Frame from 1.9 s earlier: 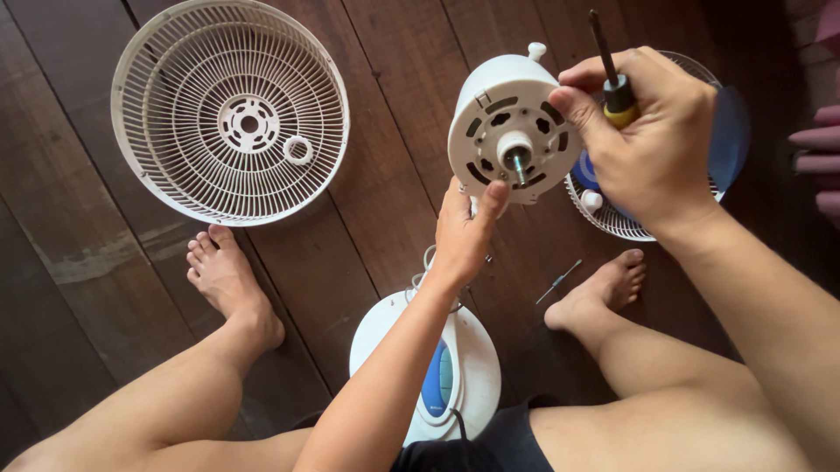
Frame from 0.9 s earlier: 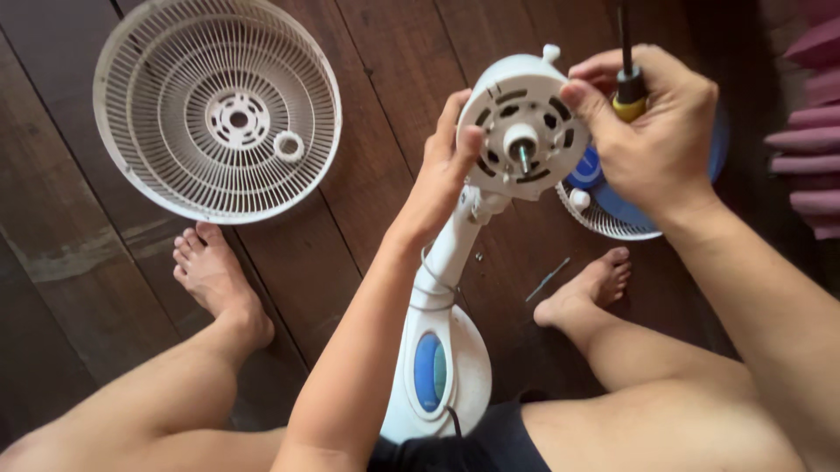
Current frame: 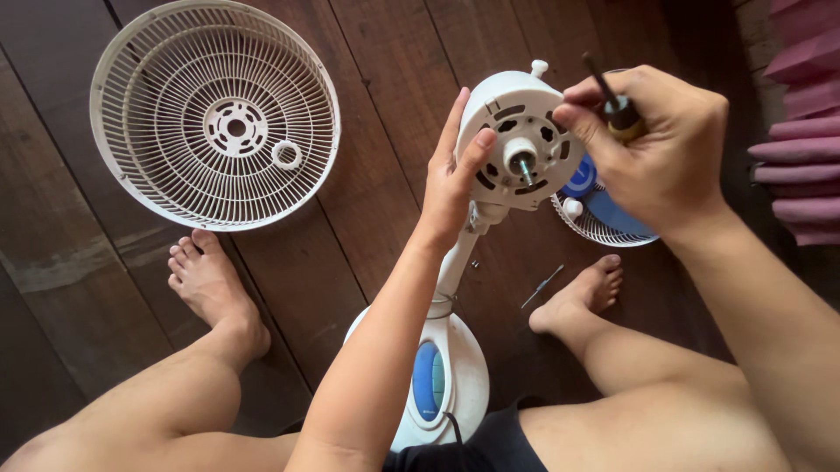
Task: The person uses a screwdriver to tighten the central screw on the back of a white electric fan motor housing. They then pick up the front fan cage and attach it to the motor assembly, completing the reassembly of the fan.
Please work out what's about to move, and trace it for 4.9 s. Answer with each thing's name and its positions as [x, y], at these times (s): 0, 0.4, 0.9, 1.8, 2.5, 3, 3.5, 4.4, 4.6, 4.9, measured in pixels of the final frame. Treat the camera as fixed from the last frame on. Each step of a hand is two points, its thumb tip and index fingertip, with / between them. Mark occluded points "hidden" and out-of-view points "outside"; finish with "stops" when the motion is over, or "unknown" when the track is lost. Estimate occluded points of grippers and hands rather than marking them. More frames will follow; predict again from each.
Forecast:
yellow-handled screwdriver: [619, 111] [572, 139] [576, 136] [565, 135] [577, 143] [665, 133] [611, 160] [628, 131] [619, 138] [630, 146]
left hand: [487, 135]/[466, 92] [489, 138]/[466, 91] [493, 138]/[471, 91] [495, 139]/[471, 92] [494, 139]/[470, 92] [489, 136]/[465, 92] [503, 132]/[460, 85] [510, 123]/[468, 79] [515, 121]/[473, 78] [524, 129]/[472, 80]
right hand: [562, 108]/[579, 95] [562, 136]/[542, 117] [553, 128]/[544, 117] [554, 128]/[543, 115] [561, 143]/[546, 120] [653, 162]/[660, 92] [619, 182]/[630, 158] [617, 162]/[648, 126] [603, 173]/[653, 153] [629, 186]/[668, 161]

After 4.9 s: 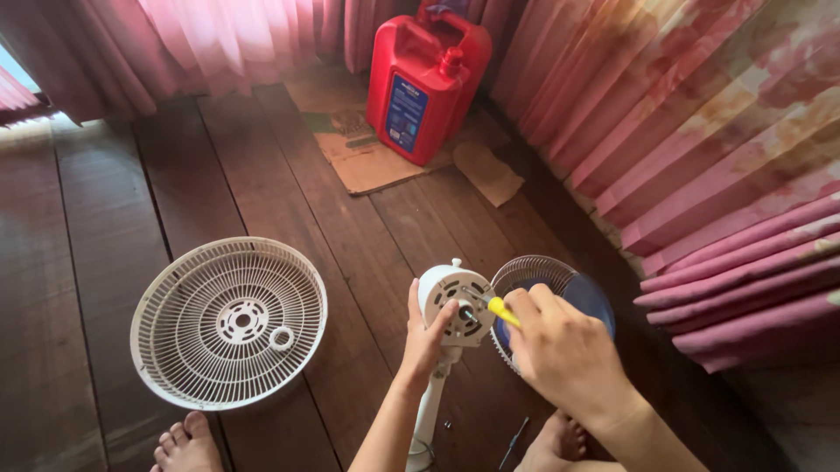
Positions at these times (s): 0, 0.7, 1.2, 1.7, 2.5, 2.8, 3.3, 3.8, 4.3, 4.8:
left hand: [452, 305]/[418, 279] [454, 304]/[415, 283] [456, 313]/[416, 282] stops
right hand: [502, 326]/[516, 310] [491, 329]/[515, 321] [507, 310]/[523, 295] [492, 320]/[506, 305] [499, 304]/[526, 305] [504, 321]/[524, 314] [506, 300]/[531, 298] [500, 299]/[525, 297] [499, 313]/[521, 297] [502, 297]/[530, 299]

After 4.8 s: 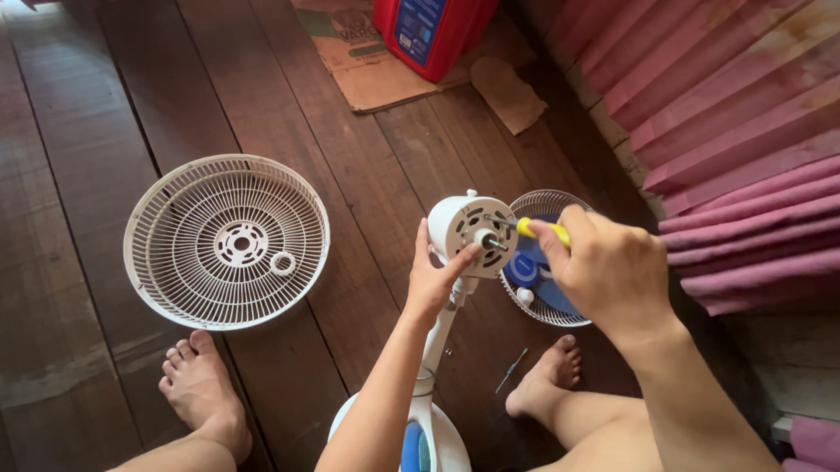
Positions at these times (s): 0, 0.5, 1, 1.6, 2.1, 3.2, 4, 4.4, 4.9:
yellow-handled screwdriver: [524, 227] [521, 225] [518, 220] [518, 218] [509, 218] [511, 217] [504, 217] [511, 218] [512, 217]
right hand: [534, 232]/[566, 236] [528, 238]/[557, 224] [512, 231]/[549, 219] [534, 219]/[533, 202] [539, 231]/[532, 210] [535, 225]/[545, 222] [526, 226]/[538, 222] [541, 224]/[547, 225] [513, 229]/[518, 230]

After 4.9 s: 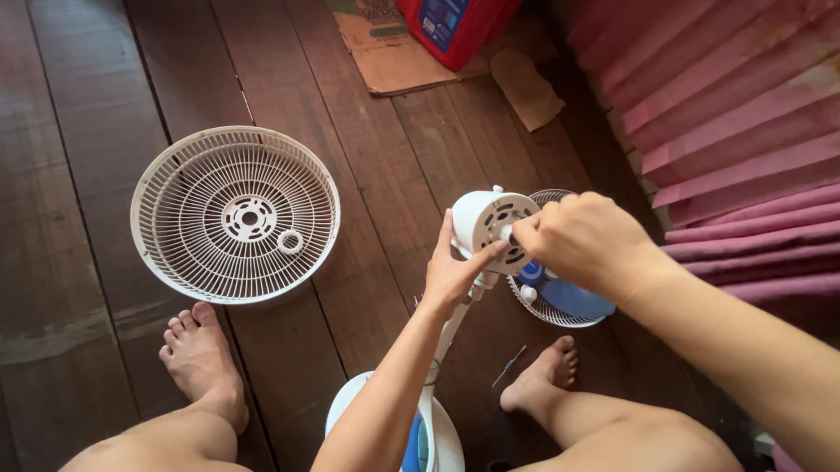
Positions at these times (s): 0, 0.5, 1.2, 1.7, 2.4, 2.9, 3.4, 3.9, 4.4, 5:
yellow-handled screwdriver: [545, 219] [546, 217] [523, 303] [461, 346] [517, 282] [550, 257] [546, 261] [533, 265] [529, 261] [515, 254]
white fan motor housing on its stand: [496, 232] [496, 230] [473, 229] stops
left hand: [503, 249]/[446, 212] [498, 247]/[445, 211] [467, 249]/[425, 212] [472, 250]/[427, 214] [470, 252]/[446, 214] [487, 255]/[441, 210] [480, 260]/[446, 217] [478, 259]/[433, 211] [480, 257]/[424, 214] [479, 259]/[422, 213]
right hand: [545, 231]/[550, 233] [533, 224]/[554, 210] [502, 295]/[502, 299] [450, 351]/[457, 342] [502, 264]/[502, 266] [521, 237]/[524, 233] [519, 241]/[521, 235] [504, 245]/[507, 234] stops

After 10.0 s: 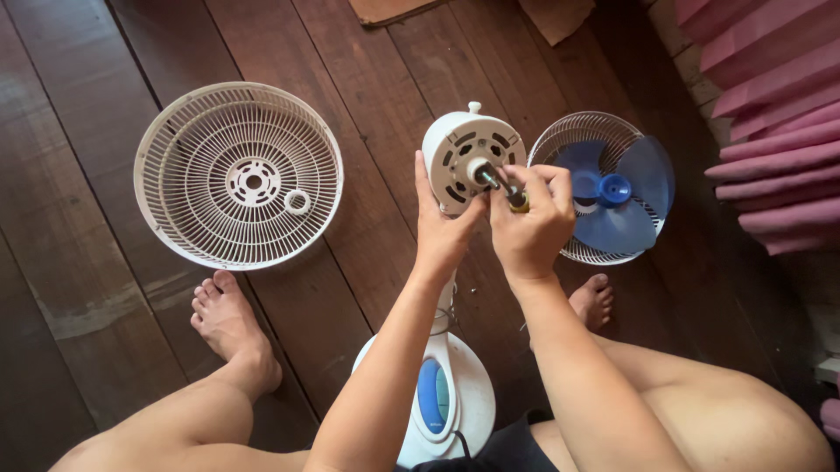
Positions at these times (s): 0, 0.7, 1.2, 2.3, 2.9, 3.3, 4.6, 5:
yellow-handled screwdriver: [514, 195] [516, 197] [521, 187] [582, 154] [553, 203] [552, 201] [557, 178] [548, 186]
left hand: [484, 200]/[418, 153] [483, 199]/[417, 152] [484, 196]/[415, 151] [493, 199]/[412, 147] [497, 196]/[407, 144] [498, 198]/[409, 146] [502, 190]/[419, 139] [501, 191]/[416, 140]
right hand: [498, 184]/[510, 171] [497, 186]/[510, 172] [498, 169]/[513, 171] [575, 183]/[593, 129] [557, 213]/[562, 197] [558, 211]/[562, 195] [550, 201]/[570, 183] [552, 202]/[583, 189]

